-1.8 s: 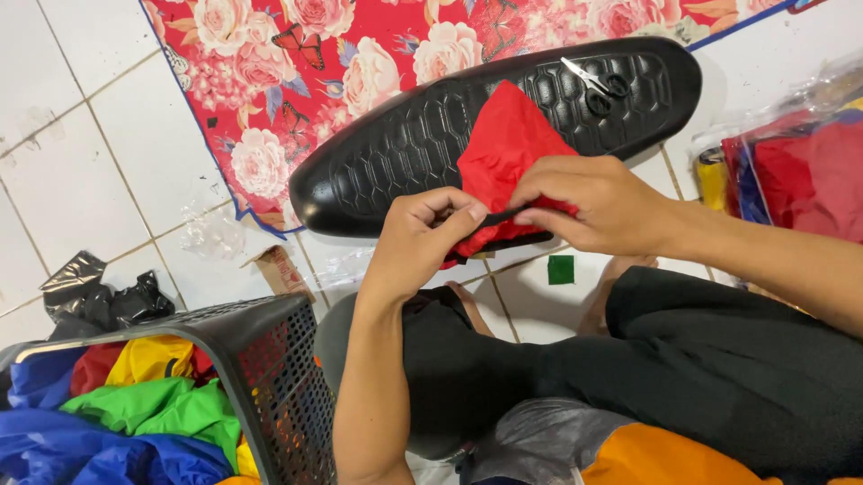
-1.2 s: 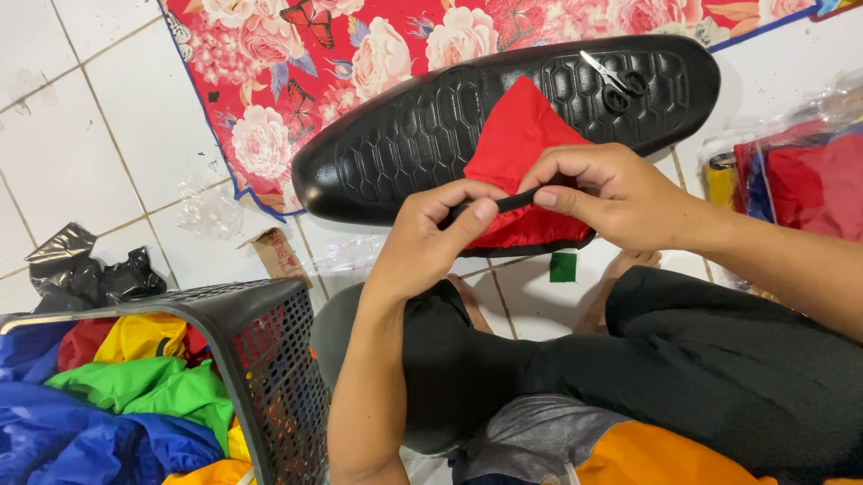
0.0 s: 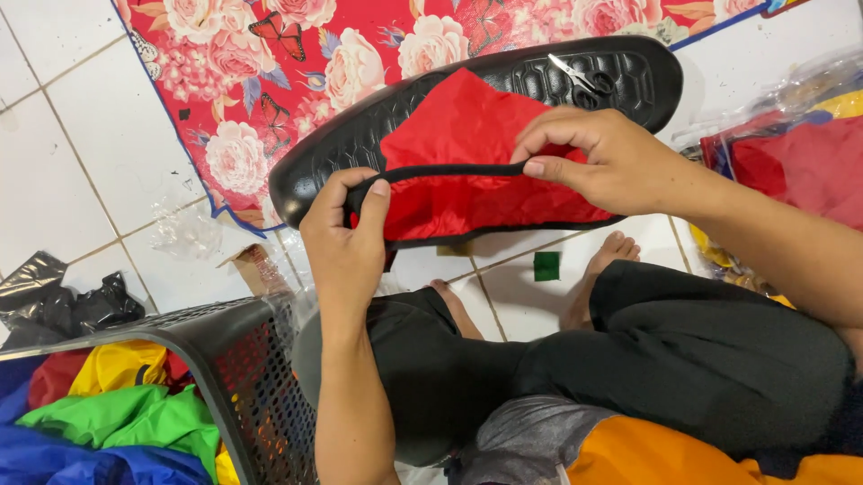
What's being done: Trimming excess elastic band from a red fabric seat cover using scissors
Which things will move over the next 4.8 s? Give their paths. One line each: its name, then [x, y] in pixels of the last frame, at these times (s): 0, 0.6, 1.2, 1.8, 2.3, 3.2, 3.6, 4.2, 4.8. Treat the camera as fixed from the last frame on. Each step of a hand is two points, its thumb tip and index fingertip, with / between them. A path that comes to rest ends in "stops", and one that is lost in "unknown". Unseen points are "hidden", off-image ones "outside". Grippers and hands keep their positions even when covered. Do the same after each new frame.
red fabric seat cover with black elastic: [479, 159] [481, 188] [496, 150] [470, 174] [470, 169] [473, 143] [478, 125] [473, 120] [465, 135]
left hand: [379, 184]/[383, 181] [422, 182]/[413, 144] [501, 204]/[495, 184] [494, 202]/[488, 184] [477, 192]/[469, 184] [447, 189]/[452, 213] [430, 178]/[452, 176] [466, 173]/[478, 187] [439, 185]/[444, 182]
right hand: [527, 166]/[518, 169] [520, 169]/[500, 162] [525, 174]/[504, 175] [522, 175]/[511, 173] [530, 168]/[520, 168] [540, 165]/[558, 181] [537, 145]/[544, 145] [577, 108]/[571, 105] [556, 116]/[535, 104]

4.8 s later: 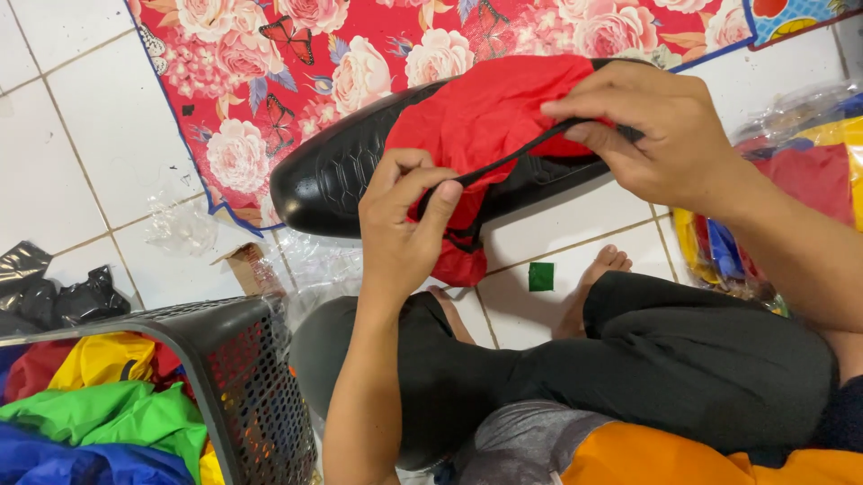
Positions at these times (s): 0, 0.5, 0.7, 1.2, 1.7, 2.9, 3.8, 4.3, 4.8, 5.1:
red fabric seat cover with black elastic: [479, 135] [482, 158] [476, 157] [471, 144] [486, 144] [464, 145] [452, 163] [479, 168] [476, 174] [467, 166]
left hand: [452, 181]/[456, 180] [418, 175]/[426, 206] [409, 173]/[425, 186] [475, 192]/[497, 205] [451, 194]/[472, 212] [405, 181]/[417, 201] [467, 188]/[480, 209] [458, 185]/[454, 177] [419, 174]/[436, 194] [448, 189]/[425, 192]
right hand: [566, 122]/[547, 109] [568, 141]/[545, 116] [559, 174]/[536, 148] [549, 182]/[537, 187] [571, 126]/[574, 141] [543, 133]/[531, 134] [550, 134]/[554, 147] [540, 141]/[537, 144] [537, 173]/[519, 154] [536, 166]/[529, 140]

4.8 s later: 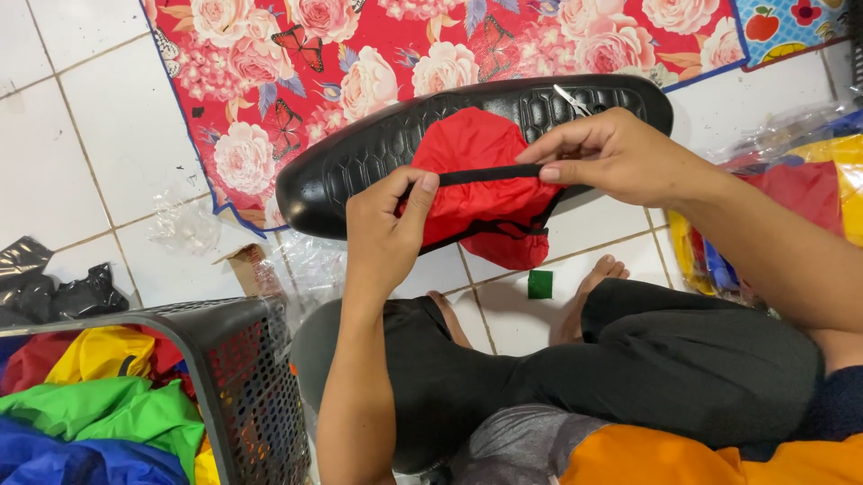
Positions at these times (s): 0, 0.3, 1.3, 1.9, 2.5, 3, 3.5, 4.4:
red fabric seat cover with black elastic: [483, 178] [474, 170] [501, 133] [492, 152] [485, 150] [486, 161] [484, 154] [476, 118]
left hand: [429, 175]/[444, 196] [456, 191]/[434, 193] [410, 199]/[407, 177] [498, 191]/[518, 178] [491, 187]/[515, 186] [489, 182]/[499, 165] [474, 178]/[490, 160] [477, 177]/[460, 174]
right hand: [541, 178]/[524, 161] [540, 172]/[533, 147] [607, 101]/[607, 111] [541, 169]/[548, 180] [540, 157]/[544, 167] [536, 191]/[535, 188] [527, 183]/[531, 171] [579, 121]/[579, 122]

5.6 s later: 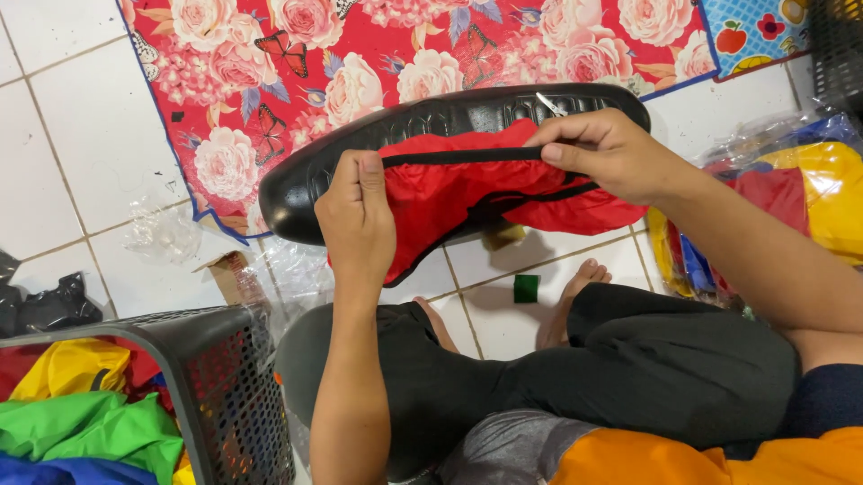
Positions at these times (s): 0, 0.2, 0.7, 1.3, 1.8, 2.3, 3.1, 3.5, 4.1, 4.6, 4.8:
red fabric seat cover with black elastic: [475, 186] [476, 186] [455, 148] [463, 119] [451, 132] [456, 127] [451, 124] [461, 111] [474, 112] stops
left hand: [360, 158]/[388, 182] [350, 158]/[378, 188] [339, 160]/[355, 173] [441, 178]/[415, 175] [514, 192]/[511, 186] [496, 186]/[502, 195] [476, 173]/[491, 171] [462, 183]/[476, 200] [489, 197]/[464, 198] [481, 206]/[466, 213] [496, 200]/[501, 201]
right hand: [538, 150]/[520, 153] [541, 160]/[523, 146] [549, 123]/[542, 117] [538, 134]/[550, 133] [536, 174]/[551, 183] [556, 145]/[554, 159] [542, 150]/[574, 135] [567, 152]/[577, 178] [582, 179]/[584, 196] [584, 184]/[581, 190] [575, 187]/[578, 192]

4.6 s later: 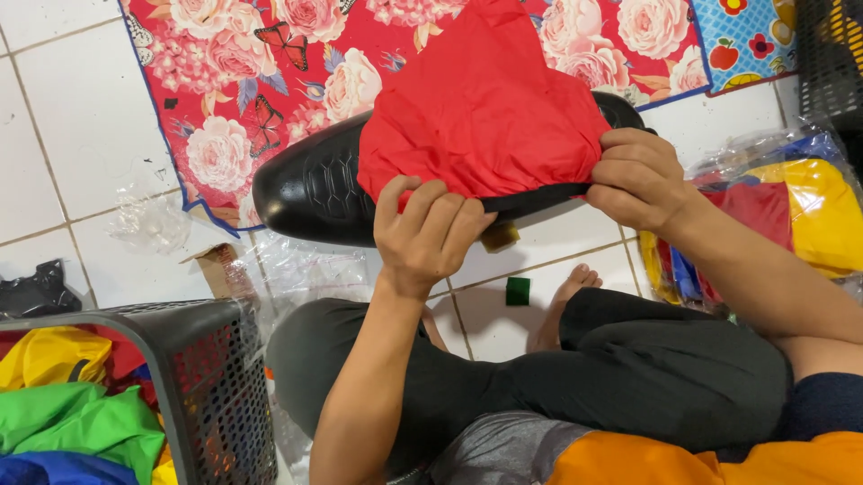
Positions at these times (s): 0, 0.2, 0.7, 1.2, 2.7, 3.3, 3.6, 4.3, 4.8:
red fabric seat cover with black elastic: [483, 110] [484, 110] [485, 115] [480, 121] [420, 133] [450, 101] [460, 120] [456, 129] [488, 118]
left hand: [488, 202]/[472, 209] [503, 196]/[508, 198] [524, 200]/[534, 194] [501, 185]/[500, 175] [386, 149]/[399, 151] [421, 206]/[423, 197] [475, 190]/[458, 188] [462, 180]/[470, 165] [415, 192]/[422, 180]
right hand: [587, 185]/[584, 192] [578, 189]/[580, 194] [559, 181]/[569, 199] [529, 178]/[543, 172] [563, 141]/[549, 125] [606, 95]/[594, 87] [568, 125]/[583, 111] [550, 132]/[545, 143] [624, 103]/[623, 97]

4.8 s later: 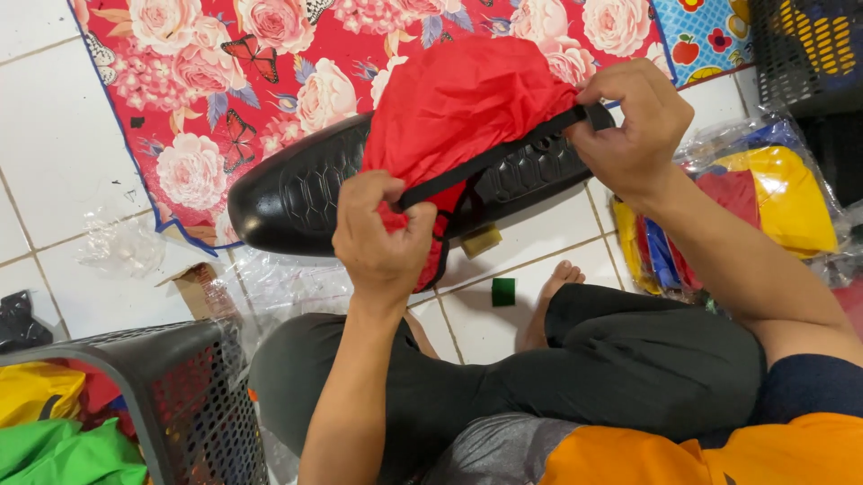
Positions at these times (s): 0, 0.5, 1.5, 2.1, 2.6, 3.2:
red fabric seat cover with black elastic: [458, 124] [446, 147] [453, 168] [446, 159] [422, 155] [407, 153]
left hand: [390, 202]/[396, 190] [346, 193]/[331, 173] [451, 169]/[471, 162] [343, 168]/[351, 136] [302, 166]/[290, 138] [281, 163]/[258, 141]
right hand: [591, 103]/[589, 97] [573, 99]/[576, 100] [501, 167]/[516, 166] [526, 142]/[538, 143] [516, 146]/[531, 150] [509, 157]/[519, 155]

